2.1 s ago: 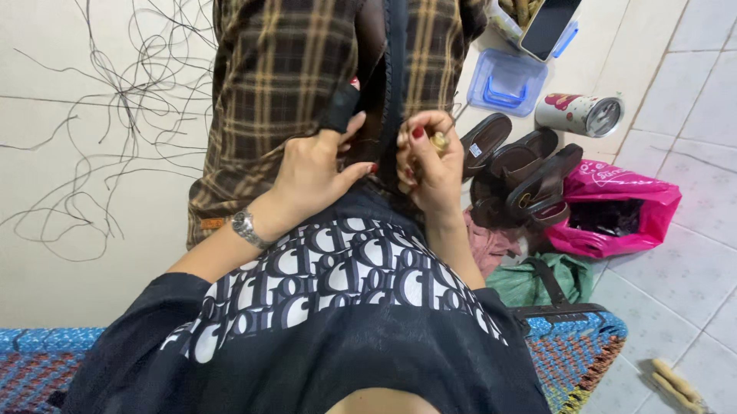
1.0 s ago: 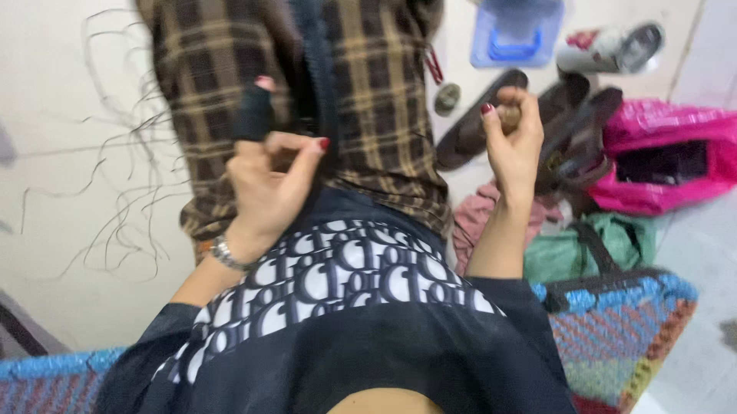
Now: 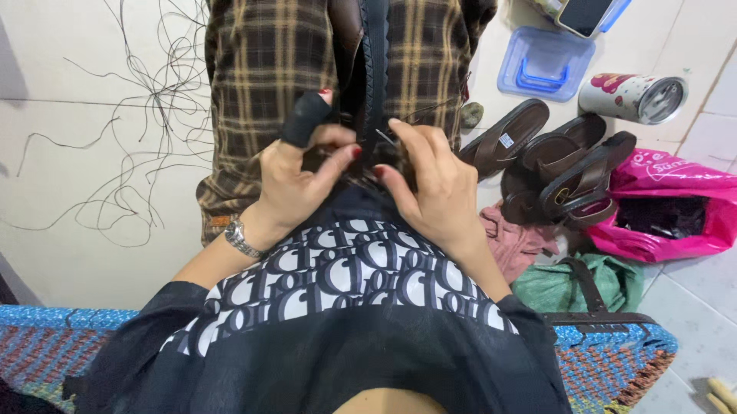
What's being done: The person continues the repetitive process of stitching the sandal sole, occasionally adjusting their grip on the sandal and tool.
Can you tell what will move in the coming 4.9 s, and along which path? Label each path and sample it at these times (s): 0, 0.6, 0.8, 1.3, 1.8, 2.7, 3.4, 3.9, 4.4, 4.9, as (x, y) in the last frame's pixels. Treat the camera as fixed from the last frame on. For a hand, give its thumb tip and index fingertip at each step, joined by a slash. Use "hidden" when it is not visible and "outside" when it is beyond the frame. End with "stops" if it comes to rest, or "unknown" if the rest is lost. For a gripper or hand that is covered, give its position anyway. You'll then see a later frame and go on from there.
brown sandal with black sole: (364, 69) (364, 69) (364, 69) (370, 65) (364, 66) (371, 50) (362, 77) stops
wooden-handled stitching awl: (397, 147) (380, 161) (379, 163) (387, 173) (407, 168) (423, 153) (468, 175) (463, 174) (462, 173) (468, 171)
left hand: (360, 148)/(346, 129) (350, 176)/(343, 172) (357, 168)/(341, 135) (356, 162)/(346, 129) (370, 167)/(340, 133) (373, 167)/(362, 143) (416, 182)/(399, 137) (419, 180)/(399, 139) (425, 176)/(406, 140) (425, 175)/(405, 138)
right hand: (383, 163)/(392, 126) (381, 173)/(378, 157) (372, 172)/(376, 157) (381, 167)/(380, 154) (394, 158)/(393, 154) (396, 150)/(428, 104) (471, 184)/(468, 149) (467, 183)/(462, 150) (464, 184)/(459, 146) (457, 166)/(460, 145)

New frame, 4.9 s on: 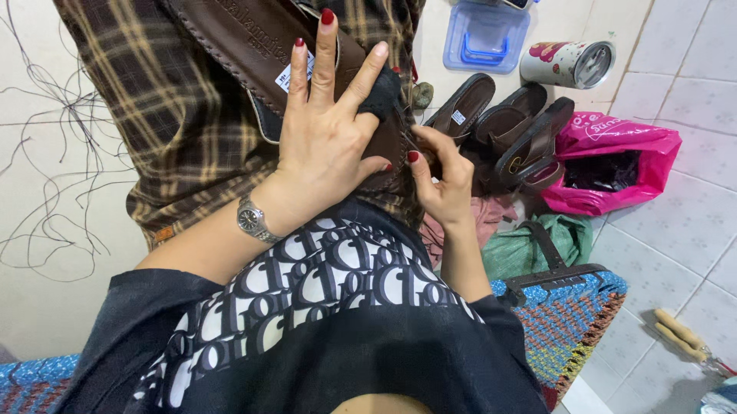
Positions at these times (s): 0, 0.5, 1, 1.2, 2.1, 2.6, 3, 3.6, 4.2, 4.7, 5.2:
brown sandal with black sole: (302, 71) (298, 75) (300, 73) (303, 77) (285, 54) (302, 63) (304, 70) (296, 72) stops
wooden-handled stitching awl: (428, 159) (431, 148) (426, 144) (424, 146) (346, 158) (355, 164) (381, 187) (376, 163) (384, 167) (397, 170) (376, 172)
left hand: (386, 167)/(360, 131) (391, 174)/(356, 136) (389, 173)/(357, 134) (387, 176)/(355, 130) (329, 199)/(284, 65) (349, 186)/(293, 73) (353, 200)/(295, 86) (321, 167)/(318, 162) (324, 164)/(314, 148) (317, 147)/(316, 145) (318, 152)/(317, 149)
right hand: (416, 154)/(417, 132) (422, 148)/(427, 141) (409, 141)/(423, 138) (407, 145)/(427, 137) (324, 170)/(350, 141) (341, 167)/(357, 151) (385, 194)/(392, 183) (365, 159)/(362, 147) (370, 159)/(364, 154) (368, 165)/(371, 168) (379, 179)/(371, 148)

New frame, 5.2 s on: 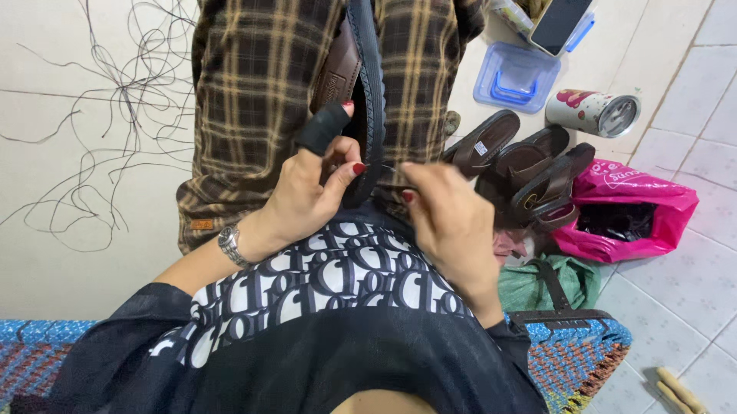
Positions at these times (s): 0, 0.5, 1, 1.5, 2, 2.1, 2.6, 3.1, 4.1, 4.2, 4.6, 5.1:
wooden-handled stitching awl: (409, 182) (388, 177) (384, 176) (390, 178) (384, 174) (396, 182) (392, 180) (402, 179) (393, 188) (397, 174) (394, 180) (392, 181)
left hand: (361, 156)/(361, 153) (374, 191)/(351, 148) (373, 186)/(357, 145) (377, 188)/(359, 146) stops
right hand: (411, 188)/(407, 159) (401, 191)/(388, 173) (391, 181)/(381, 168) (407, 195)/(388, 169) (393, 185)/(382, 160) (398, 182)/(398, 149) (404, 195)/(385, 171) (398, 167)/(397, 135) (385, 187)/(380, 161) (390, 171)/(391, 143) (404, 199)/(390, 174) (405, 200)/(387, 170)

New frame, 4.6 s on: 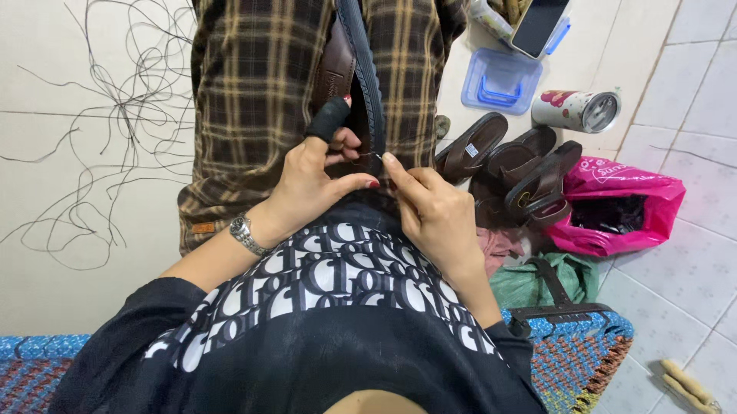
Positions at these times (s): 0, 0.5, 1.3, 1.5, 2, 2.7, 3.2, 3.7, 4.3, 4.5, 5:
wooden-handled stitching awl: (389, 169) (387, 169) (390, 167) (389, 168) (392, 171) (391, 169) (396, 171) (401, 170) (407, 171) (398, 166) (407, 169)
right hand: (399, 187)/(385, 163) (400, 187)/(382, 159) (397, 180)/(386, 158) (399, 182)/(386, 161) (389, 177)/(394, 146) (399, 186)/(384, 159) (391, 170)/(395, 147) (392, 170)/(407, 142) (405, 177)/(403, 172) (396, 170)/(395, 167) (395, 159)/(413, 150)

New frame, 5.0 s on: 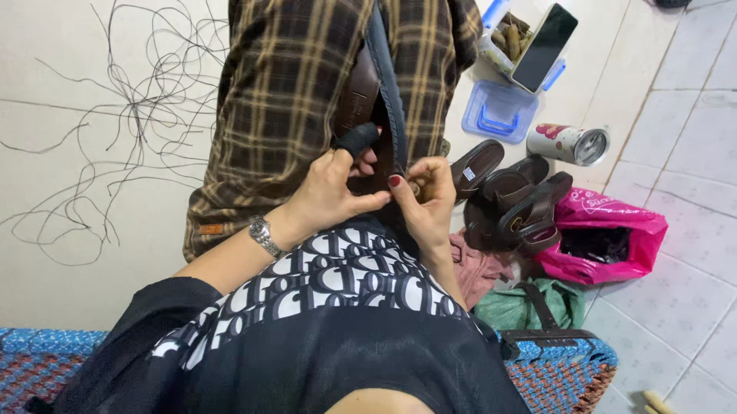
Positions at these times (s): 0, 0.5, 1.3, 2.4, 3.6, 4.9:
wooden-handled stitching awl: (415, 186) (442, 212) hidden hidden hidden hidden
red thread snips: hidden hidden (430, 110) hidden (496, 165) (401, 186)
left hand: (390, 198)/(374, 158) (376, 198)/(364, 147) (382, 170)/(383, 125) (345, 158)/(335, 106) (368, 206)/(349, 157) (373, 204)/(348, 159)
right hand: (404, 176)/(422, 169) (418, 213)/(419, 205) (443, 158)/(446, 150) (435, 131)/(437, 124) (473, 175)/(468, 171) (409, 191)/(413, 162)

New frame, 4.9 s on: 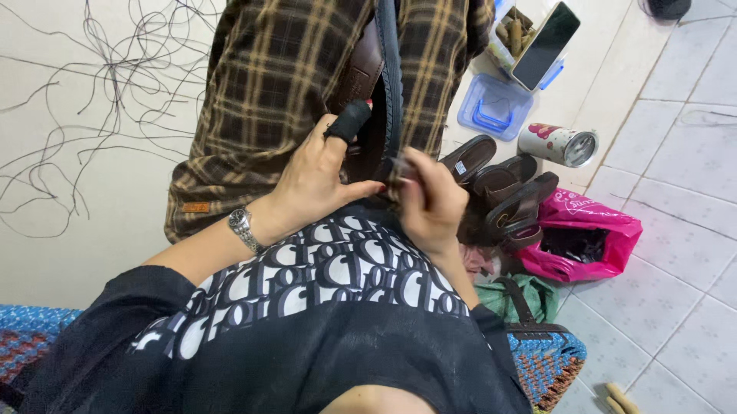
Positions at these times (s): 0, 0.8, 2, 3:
brown sandal with black sole: (374, 90) (376, 89) (374, 92) (391, 92)
red thread snips: (408, 173) (434, 178) (405, 178) (422, 171)
left hand: (375, 189)/(352, 140) (391, 176)/(367, 138) (375, 184)/(366, 138) (397, 184)/(375, 154)
right hand: (416, 178)/(423, 148) (420, 173)/(421, 177) (415, 183)/(416, 153) (426, 180)/(427, 157)

